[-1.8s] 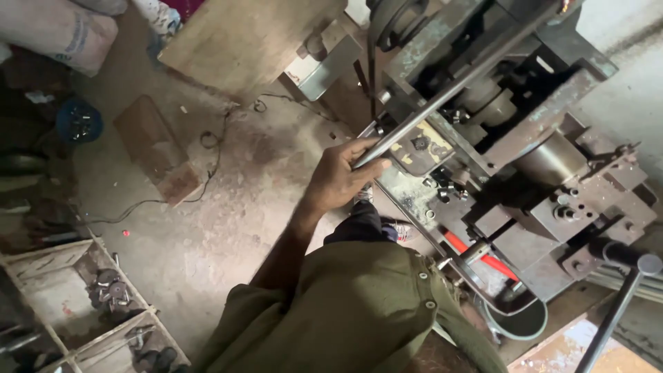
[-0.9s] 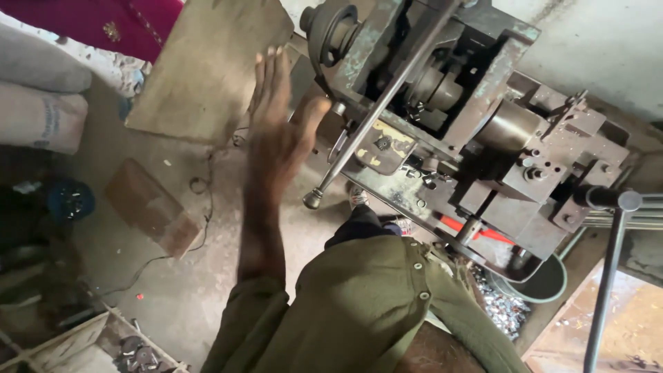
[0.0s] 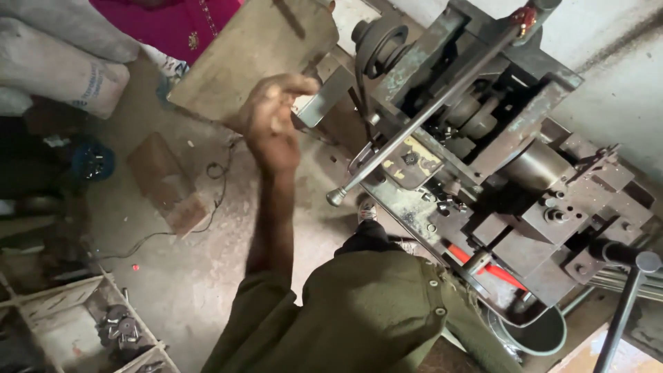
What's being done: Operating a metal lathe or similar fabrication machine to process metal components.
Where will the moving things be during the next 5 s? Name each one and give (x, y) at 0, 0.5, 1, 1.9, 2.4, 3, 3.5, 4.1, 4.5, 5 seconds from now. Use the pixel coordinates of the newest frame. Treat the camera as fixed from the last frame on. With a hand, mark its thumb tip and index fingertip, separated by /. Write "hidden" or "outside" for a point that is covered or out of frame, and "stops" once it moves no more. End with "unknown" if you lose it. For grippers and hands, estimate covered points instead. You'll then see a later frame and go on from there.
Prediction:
long steel lever with end knob: (433, 106) (433, 106) (406, 103) (406, 113) (419, 116) (417, 114) (421, 113) (423, 99) (418, 72) (428, 68)
round metal lathe handwheel: (464, 276) (464, 276) (464, 276) (464, 276) hidden hidden hidden (423, 284) (436, 288) (447, 290)
left hand: (270, 86)/(296, 76) (386, 165)/(387, 158) (357, 173)/(341, 152) (335, 137)/(337, 135) (346, 136)/(349, 138) (344, 144)/(343, 152) (346, 144)/(346, 153) (340, 134)/(332, 117) (332, 104)/(319, 81) (309, 69)/(325, 81)

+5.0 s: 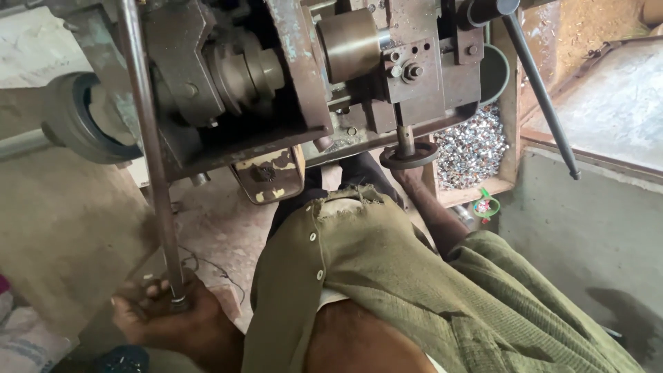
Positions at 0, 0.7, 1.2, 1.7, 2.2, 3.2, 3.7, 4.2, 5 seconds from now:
long steel lever with end knob: (151, 143) (135, 137) (144, 131) (124, 136) (121, 143) (118, 151) (116, 145) stops
left hand: (107, 307)/(131, 286) (134, 277)/(91, 312) (142, 271)/(96, 304) (63, 326)/(86, 300) (60, 323)/(85, 300) (84, 326)/(63, 313) (70, 323)/(81, 306) (77, 317)/(79, 307) (111, 292)/(78, 309)
right hand: (389, 149)/(398, 152) (376, 160)/(380, 157) (378, 162)/(379, 154) (375, 173)/(370, 168) (385, 165)/(385, 160) (439, 150)/(410, 160) (449, 145)/(421, 165) (447, 137)/(421, 158) (388, 168)/(379, 158)

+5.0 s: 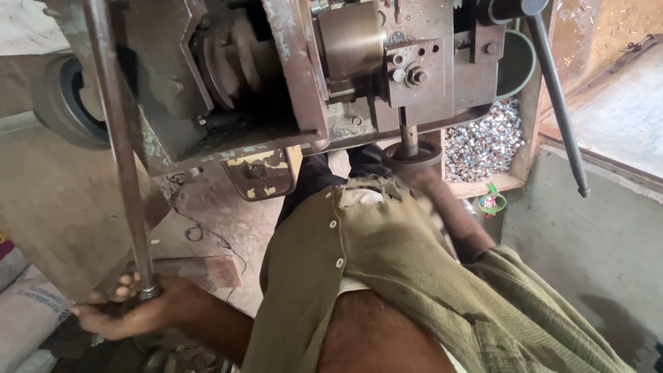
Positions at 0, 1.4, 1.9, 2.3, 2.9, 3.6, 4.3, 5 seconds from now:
left hand: (118, 294)/(87, 309) (86, 325)/(75, 312) (117, 299)/(77, 315) (75, 322)/(93, 305) (139, 300)/(98, 328) (64, 330)/(93, 311) (68, 325)/(98, 308) (81, 330)/(89, 306)
right hand: (399, 167)/(390, 155) (448, 159)/(419, 172) (466, 147)/(442, 175) (387, 162)/(390, 159) (408, 162)/(396, 159) (392, 176)/(394, 166) (461, 154)/(433, 174) (405, 162)/(404, 176)

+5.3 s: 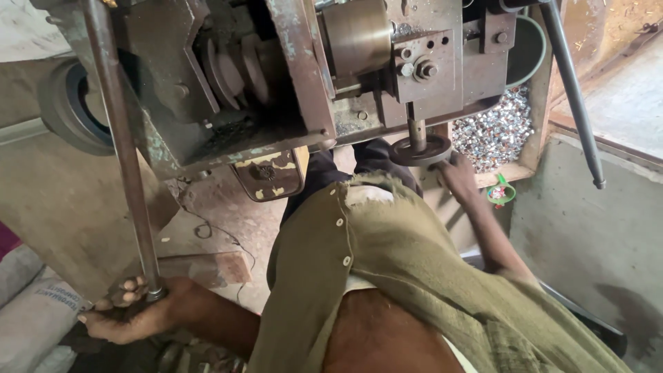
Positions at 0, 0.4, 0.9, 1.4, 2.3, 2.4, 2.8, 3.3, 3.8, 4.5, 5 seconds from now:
left hand: (136, 281)/(85, 314) (109, 315)/(98, 315) (107, 321)/(79, 321) (85, 329)/(105, 305) (103, 326)/(86, 318) (100, 327)/(81, 322) (112, 325)/(98, 309) (116, 307)/(82, 316) (110, 318)/(73, 327) (95, 324)/(96, 311) (91, 328)/(107, 303)
right hand: (433, 162)/(428, 164) (415, 156)/(409, 154) (426, 158)/(423, 146) (460, 146)/(431, 149) (398, 161)/(402, 156) (397, 159)/(399, 153) (393, 163)/(392, 165) (420, 168)/(415, 164) (437, 153)/(420, 165) (472, 144)/(439, 164) (401, 161)/(403, 156)

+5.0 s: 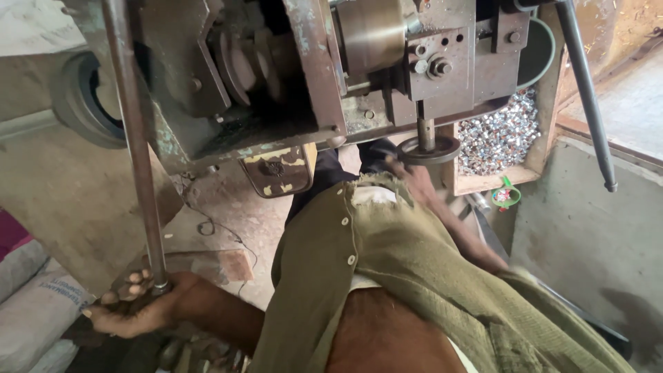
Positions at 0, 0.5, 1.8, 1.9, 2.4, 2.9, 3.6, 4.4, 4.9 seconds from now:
left hand: (92, 318)/(109, 294) (140, 284)/(98, 313) (115, 299)/(88, 305) (112, 305)/(88, 301) (90, 317)/(110, 297) (91, 315)/(109, 293) (80, 320)/(102, 298) (90, 323)/(104, 298) (91, 320)/(110, 296)
right hand: (405, 158)/(408, 154) (414, 161)/(408, 154) (474, 143)/(445, 165) (475, 143)/(447, 166) (437, 150)/(429, 162) (414, 169)/(406, 165) (429, 156)/(428, 149) (476, 145)/(447, 168) (468, 145)/(449, 175)

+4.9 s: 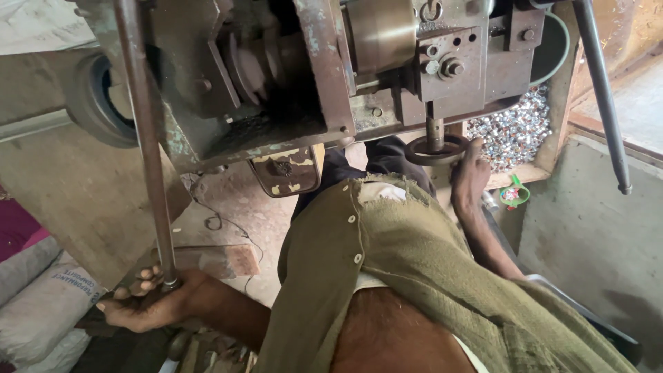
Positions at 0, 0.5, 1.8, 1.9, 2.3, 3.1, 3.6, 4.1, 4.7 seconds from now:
left hand: (103, 313)/(121, 290) (137, 290)/(99, 306) (113, 316)/(97, 305) (101, 317)/(107, 296) (99, 315)/(122, 294) (104, 318)/(106, 298) (89, 317)/(112, 293) (113, 313)/(95, 303) (94, 315)/(115, 296)
right hand: (478, 143)/(458, 173) (453, 157)/(445, 144) (478, 145)/(449, 142) (482, 145)/(450, 150) (489, 142)/(459, 163) (422, 172)/(411, 170) (414, 169)/(411, 154) (427, 162)/(422, 167) (489, 145)/(458, 164)

